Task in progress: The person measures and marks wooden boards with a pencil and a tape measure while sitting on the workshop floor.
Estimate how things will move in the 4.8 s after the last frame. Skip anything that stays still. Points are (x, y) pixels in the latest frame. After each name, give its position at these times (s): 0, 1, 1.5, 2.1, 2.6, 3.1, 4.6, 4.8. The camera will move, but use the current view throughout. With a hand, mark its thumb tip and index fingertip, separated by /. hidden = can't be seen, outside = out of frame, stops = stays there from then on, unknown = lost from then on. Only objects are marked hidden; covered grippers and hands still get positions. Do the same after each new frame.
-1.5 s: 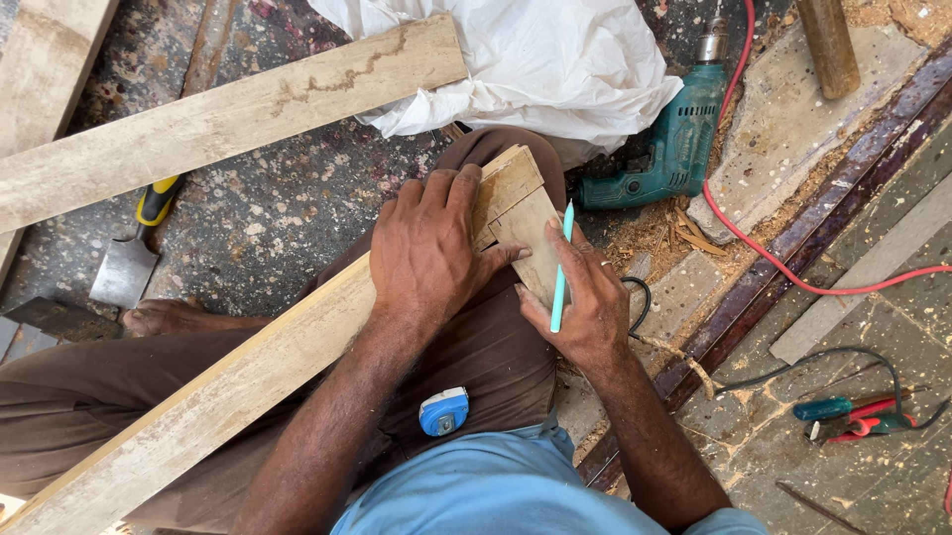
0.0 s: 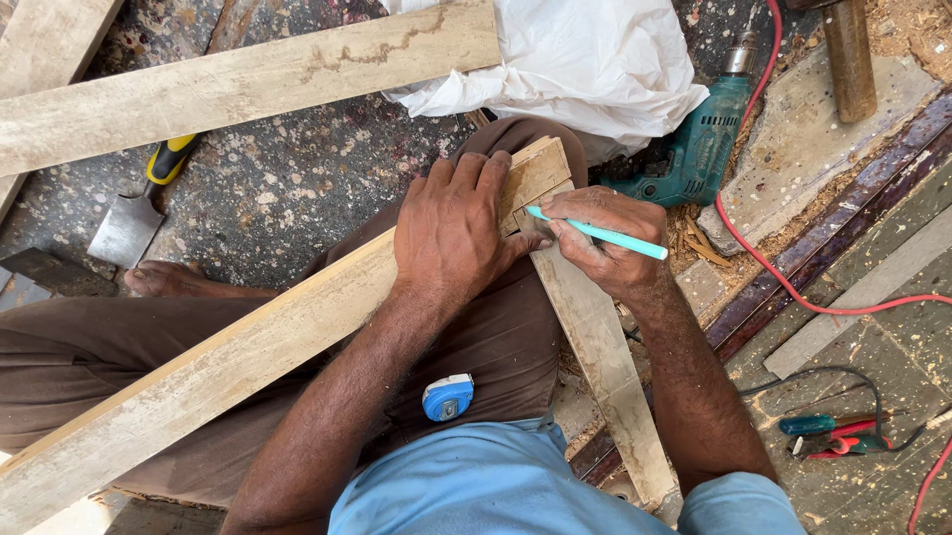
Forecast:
long wooden board with notched end: (275, 339) (272, 338) (268, 350) (257, 385) (287, 415) (276, 407) (304, 411) (304, 411)
shorter pale wooden board: (598, 342) (602, 342) (594, 325) (634, 235) (666, 371) stops
turquoise pencil: (598, 233) (598, 230) (604, 252) (648, 244) (644, 265) (609, 245) (527, 320) (515, 359)
blue tape measure: (448, 398) (448, 398) (448, 398) (448, 398) hidden hidden (479, 302) (475, 310)
left hand: (540, 244)/(500, 157) (538, 245)/(500, 153) (547, 247)/(498, 150) (515, 240)/(518, 176) (567, 366)/(581, 308) (482, 409)/(487, 372) (503, 330)/(475, 277) (528, 392)/(499, 285)
right hand: (558, 220)/(553, 205) (555, 215)/(551, 202) (554, 261)/(587, 211) (607, 252)/(657, 205) (610, 256)/(621, 214) (570, 237)/(582, 207) (482, 342)/(504, 285) (476, 340)/(481, 323)

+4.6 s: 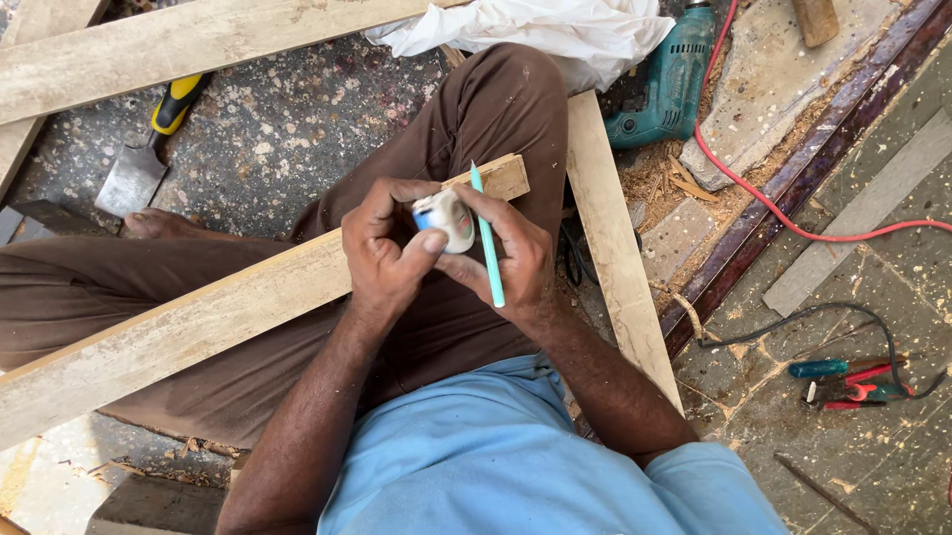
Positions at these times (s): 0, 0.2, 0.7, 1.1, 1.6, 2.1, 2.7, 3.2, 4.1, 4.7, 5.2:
long wooden board with notched end: (245, 300) (245, 300) (245, 300) (245, 300) (237, 304) (232, 306) (241, 291) (247, 285) (250, 282) (255, 276) (259, 273)
turquoise pencil: (486, 235) (482, 284) (517, 237) (690, 176) (526, 175) (525, 177) (525, 179) (527, 171) (523, 175) (571, 180) (546, 221)
blue tape measure: (442, 221) (440, 233) (436, 239) (429, 214) (430, 209) (407, 227) (412, 226) (421, 214) stops
left hand: (454, 234)/(431, 188) (478, 296)/(449, 187) (494, 275)/(448, 208) (463, 200)/(459, 182) (448, 190)/(441, 169) (419, 220)/(417, 202) (415, 214)/(413, 208) (417, 220)/(408, 218) (414, 218)/(406, 218) stops
right hand: (441, 258)/(461, 197) (440, 262)/(448, 248) (475, 249)/(480, 220) (649, 164)/(674, 142) (498, 173)/(497, 167) (497, 177)/(497, 166) (493, 186)/(496, 173) (497, 176)/(503, 166) (490, 181)/(494, 167) (539, 171)/(531, 151) (507, 207)/(505, 191)

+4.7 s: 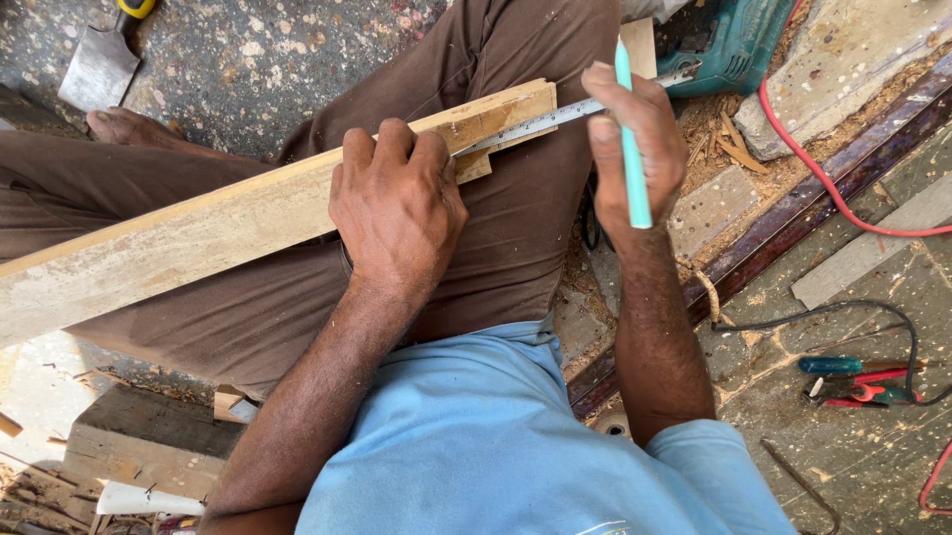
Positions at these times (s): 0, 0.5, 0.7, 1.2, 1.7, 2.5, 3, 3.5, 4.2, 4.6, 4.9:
turquoise pencil: (631, 134) (594, 181) (589, 180) (586, 178) stops
right hand: (594, 119)/(587, 94) (550, 160)/(550, 141) (550, 161)/(549, 146) (545, 159)/(545, 143) (545, 161)/(545, 146) stops

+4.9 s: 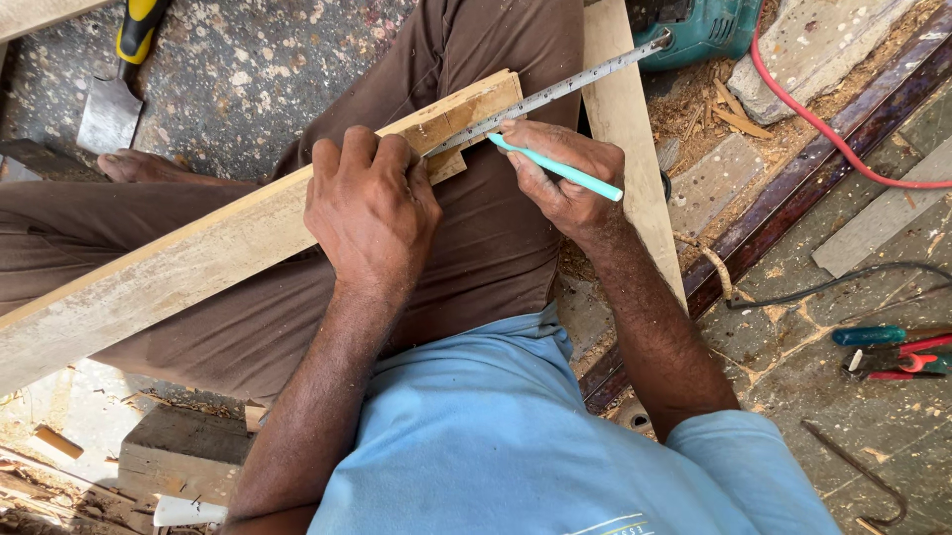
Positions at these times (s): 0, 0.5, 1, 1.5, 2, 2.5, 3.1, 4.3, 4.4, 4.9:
turquoise pencil: (555, 166) (603, 174) (594, 164) (593, 164) (592, 165) (590, 163) (596, 170) (570, 156) stops
blue tape measure: (421, 159) (427, 161) (430, 157) (440, 151) (448, 149) (447, 146) stops
left hand: (414, 165)/(403, 167) (423, 161)/(411, 158) (425, 159)/(413, 153) (433, 153)/(420, 152) (434, 152)/(422, 162) (430, 155)/(423, 160) (428, 147)/(421, 159) stops
right hand: (516, 155)/(513, 136) (580, 147)/(574, 124) (572, 143)/(574, 114) (568, 143)/(572, 115) (568, 143)/(566, 115) (566, 143)/(567, 115) (573, 149)/(570, 116) (526, 137)/(527, 121) stops

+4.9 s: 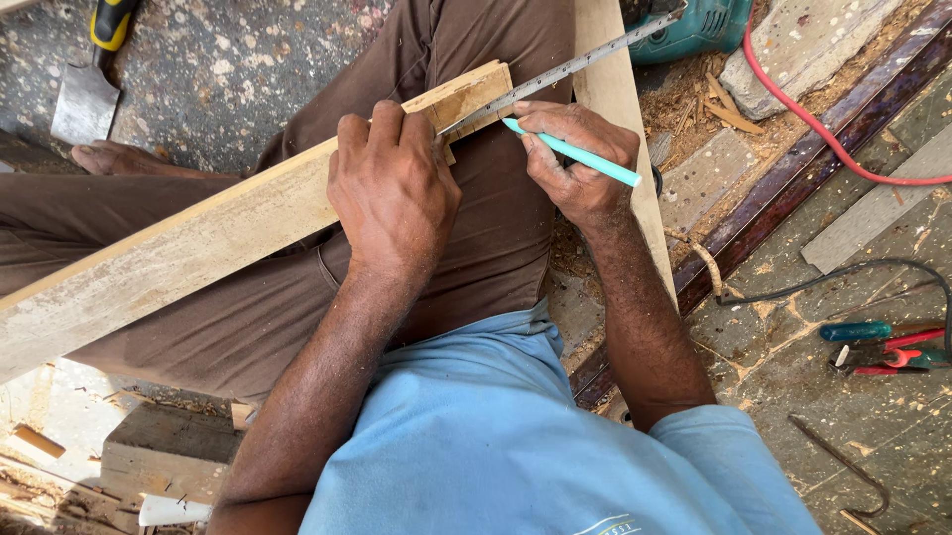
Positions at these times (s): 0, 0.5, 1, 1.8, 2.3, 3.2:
long wooden board with notched end: (234, 230) (234, 232) (226, 239) (203, 227) (188, 226) (191, 228)
turquoise pencil: (571, 152) (580, 156) (580, 160) (552, 170) (538, 153) (541, 154)
blue tape measure: (442, 137) (381, 145) (397, 195) (419, 261) stops
left hand: (429, 138)/(419, 152) (402, 117)/(393, 126) (450, 276)/(441, 262) (366, 194)/(363, 96) stops
right hand: (526, 132)/(527, 117) (539, 134)/(535, 118) (540, 139)/(538, 122) (516, 147)/(512, 125) (506, 125)/(499, 108) (501, 126)/(497, 113)

